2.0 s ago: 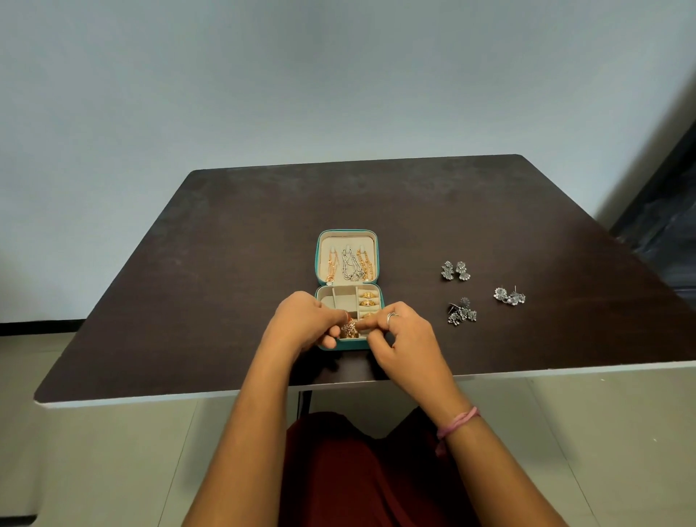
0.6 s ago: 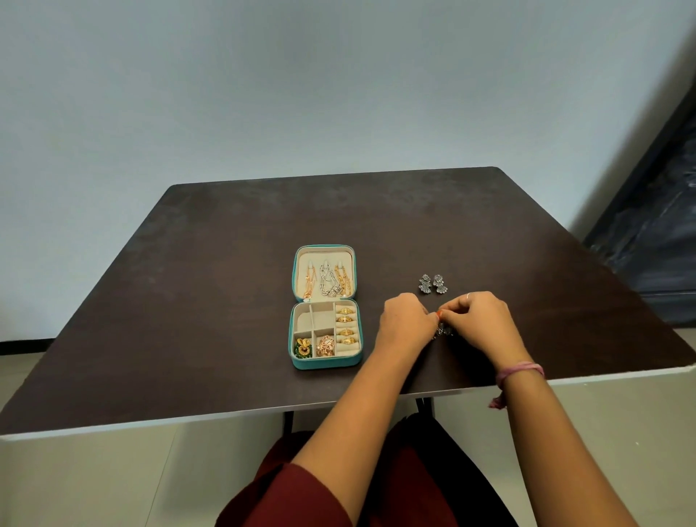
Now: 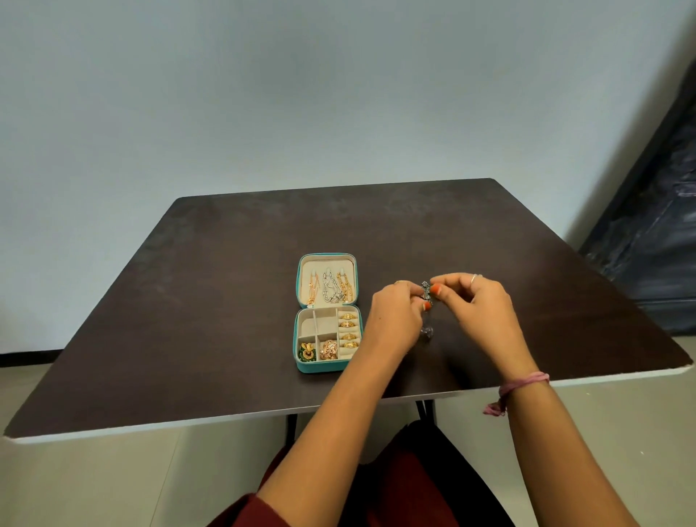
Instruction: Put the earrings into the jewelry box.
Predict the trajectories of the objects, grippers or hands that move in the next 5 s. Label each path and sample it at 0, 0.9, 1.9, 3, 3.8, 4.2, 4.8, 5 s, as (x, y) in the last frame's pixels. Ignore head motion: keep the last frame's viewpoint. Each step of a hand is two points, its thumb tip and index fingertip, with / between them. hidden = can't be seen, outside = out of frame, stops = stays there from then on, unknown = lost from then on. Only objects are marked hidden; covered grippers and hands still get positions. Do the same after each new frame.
dark dangling earring: (405, 322) (333, 296) (296, 293) (304, 324) hidden hidden hidden hidden
dark dangling earring: (427, 302) (376, 283) (348, 277) (332, 289) (302, 313) (300, 315) hidden hidden
left hand: (420, 295)/(421, 287) (336, 260)/(348, 257) (276, 290)/(307, 268) (296, 305)/(312, 300) (287, 320)/(299, 305) stops
right hand: (436, 288)/(429, 281) (410, 240)/(378, 258) (403, 240)/(341, 255) (380, 254)/(328, 270) (334, 267)/(299, 291) (327, 271)/(298, 292) (306, 281)/(296, 311) (308, 280)/(293, 311)

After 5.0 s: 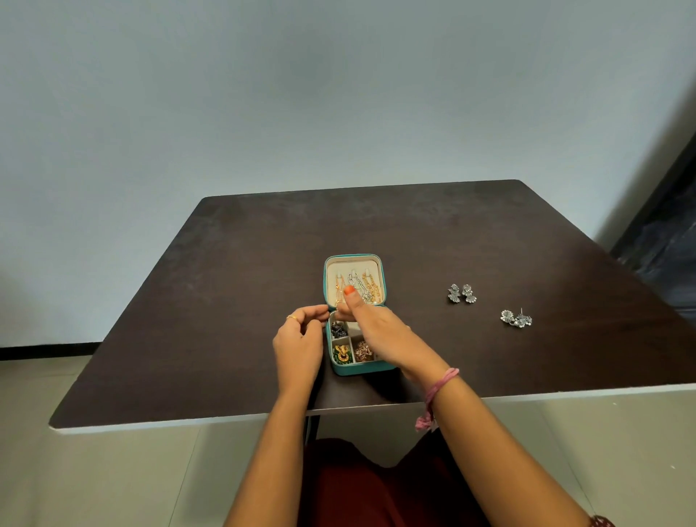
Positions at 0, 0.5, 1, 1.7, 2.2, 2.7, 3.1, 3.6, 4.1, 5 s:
silver fan-shaped earring: (455, 293) (455, 293) hidden hidden (455, 290) (447, 269) (389, 269) (365, 307) (363, 323) hidden
silver fan-shaped earring: (469, 293) (469, 293) (472, 294) (475, 294) (468, 290) (461, 272) (448, 272) (423, 283) (421, 289) (363, 317)
left hand: (314, 323)/(328, 309) (313, 322)/(328, 308) (363, 285)/(377, 274) (456, 284)/(452, 284) (448, 281)/(454, 280) (432, 266)/(439, 259) (375, 263)/(385, 255) (353, 305)/(357, 303) (348, 313)/(354, 317) (317, 302)/(310, 309)
right hand: (344, 280)/(325, 311) (358, 284)/(335, 306) (450, 286)/(442, 282) (465, 290)/(467, 287) (457, 285)/(456, 284) (460, 264)/(448, 256) (452, 265)/(437, 258) (425, 276)/(415, 268) (424, 282)/(414, 276) (365, 306)/(357, 303)

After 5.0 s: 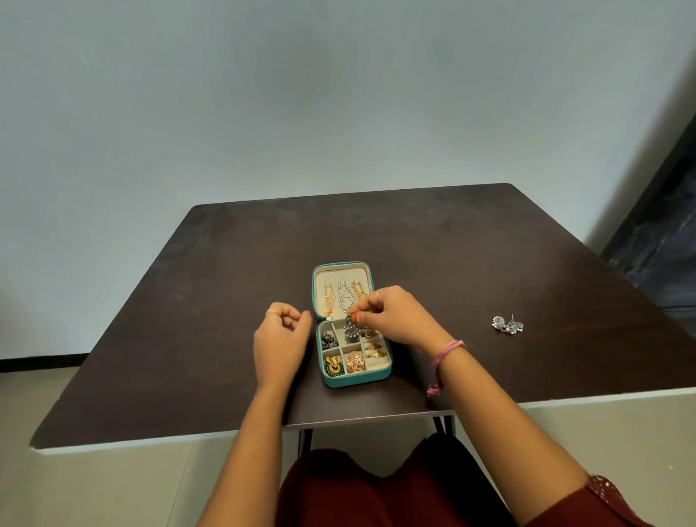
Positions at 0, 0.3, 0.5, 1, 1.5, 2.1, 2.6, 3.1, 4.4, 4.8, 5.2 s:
silver drop earring: (499, 323) (499, 323) (499, 323) (499, 323) (499, 323) (499, 323) (509, 330) (480, 328) (412, 300) (365, 293) (350, 302)
silver drop earring: (514, 326) (514, 326) (514, 326) (514, 326) (514, 326) (514, 326) (527, 320) (532, 329) (459, 296) (425, 290) (398, 295)
left hand: (306, 312)/(299, 320) (324, 322)/(310, 307) (327, 323)/(311, 305) (332, 322)/(312, 306) (325, 297)/(316, 291) (492, 328)/(506, 312) (504, 328)/(503, 308) (491, 316)/(484, 297) (406, 280)/(418, 267) (363, 276)/(368, 267) (343, 290)/(351, 280)
right hand: (355, 316)/(347, 313) (346, 324)/(338, 324) (344, 324)/(338, 323) (410, 283)/(404, 283) (528, 303)/(523, 302) (518, 318)/(513, 317) (537, 304)/(528, 304) (538, 316)/(527, 314) (486, 250)/(444, 271) (472, 247)/(415, 270) (444, 250)/(390, 274)

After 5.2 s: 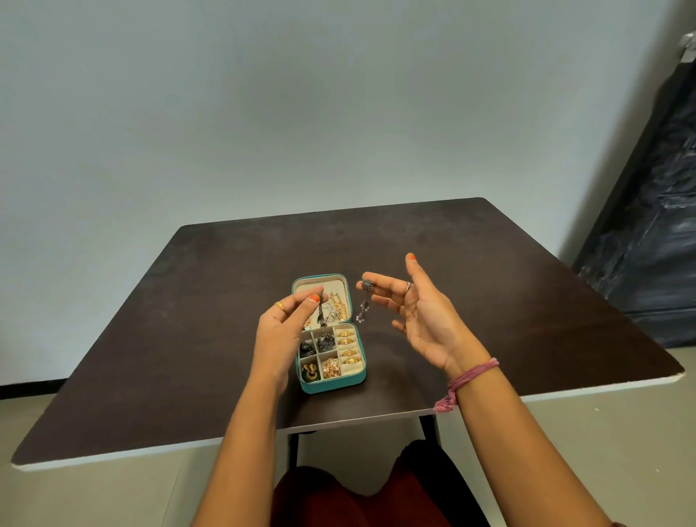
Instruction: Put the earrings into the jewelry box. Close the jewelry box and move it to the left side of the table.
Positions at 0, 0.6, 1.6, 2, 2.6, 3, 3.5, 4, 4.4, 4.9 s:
teal jewelry box: (327, 332) (327, 332) (327, 332) (327, 332) (327, 332) (327, 332) (337, 325) (346, 312) (347, 313) (349, 326)
silver drop earring: (322, 310) (323, 330) hidden hidden hidden hidden hidden hidden hidden hidden
silver drop earring: (364, 301) (350, 300) (334, 314) (323, 328) hidden hidden hidden hidden hidden hidden
left hand: (315, 299)/(323, 289) (310, 317)/(326, 310) (320, 320)/(321, 315) (294, 319)/(297, 309) (276, 324)/(275, 314) (272, 323)/(270, 309) (293, 306)/(306, 298) (306, 294)/(318, 287) (301, 294)/(311, 287) (309, 292)/(312, 286)
right hand: (406, 259)/(359, 282) (383, 260)/(340, 284) (358, 274)/(327, 299) (344, 284)/(319, 315) (337, 287)/(317, 315) (389, 272)/(368, 273) (366, 285)/(342, 300) (402, 274)/(367, 281) (395, 273)/(369, 279) (385, 280)/(365, 284)

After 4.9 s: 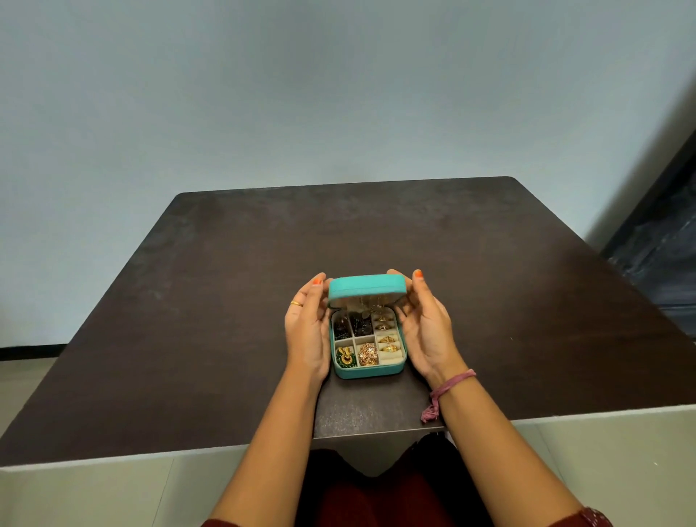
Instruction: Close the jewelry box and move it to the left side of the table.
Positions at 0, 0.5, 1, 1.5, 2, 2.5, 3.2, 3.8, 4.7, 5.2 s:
left hand: (323, 284)/(326, 276) (324, 292)/(330, 283) (321, 312)/(321, 295) (329, 308)/(347, 284) (324, 308)/(356, 308) (305, 318)/(318, 313) (369, 386)/(367, 389) (336, 322)/(319, 304) (357, 329)/(326, 299) (357, 328)/(326, 298)
right hand: (412, 276)/(388, 278) (403, 280)/(385, 280) (365, 320)/(380, 284) (359, 375)/(379, 286) (358, 373)/(377, 287) (359, 376)/(377, 288) (358, 375)/(380, 288) (378, 377)/(411, 364) (404, 311)/(406, 312) (390, 301)/(382, 301)

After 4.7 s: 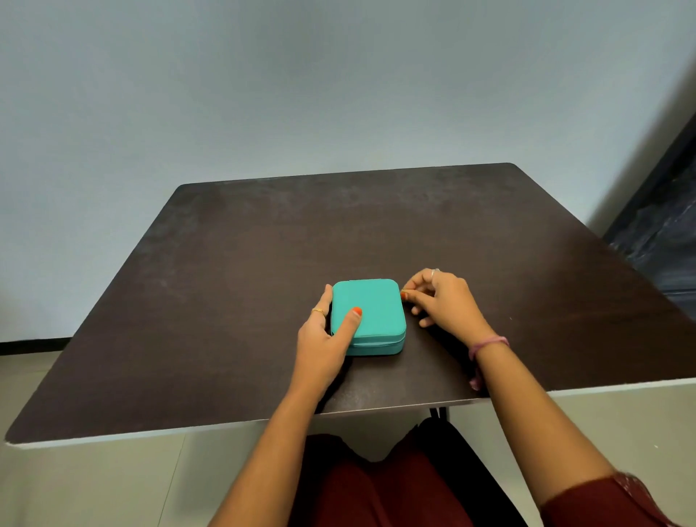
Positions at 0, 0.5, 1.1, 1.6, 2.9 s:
teal jewelry box: (369, 316) (368, 316) (368, 316) (328, 298) (151, 250)
left hand: (358, 309)/(328, 282) (358, 308)/(328, 280) (327, 312)/(323, 298) (290, 291)/(293, 278) (114, 246)/(133, 240)
right hand: (405, 293)/(406, 294) (391, 284)/(383, 284) (403, 314)/(403, 296) (358, 305)/(359, 280) (164, 251)/(177, 241)

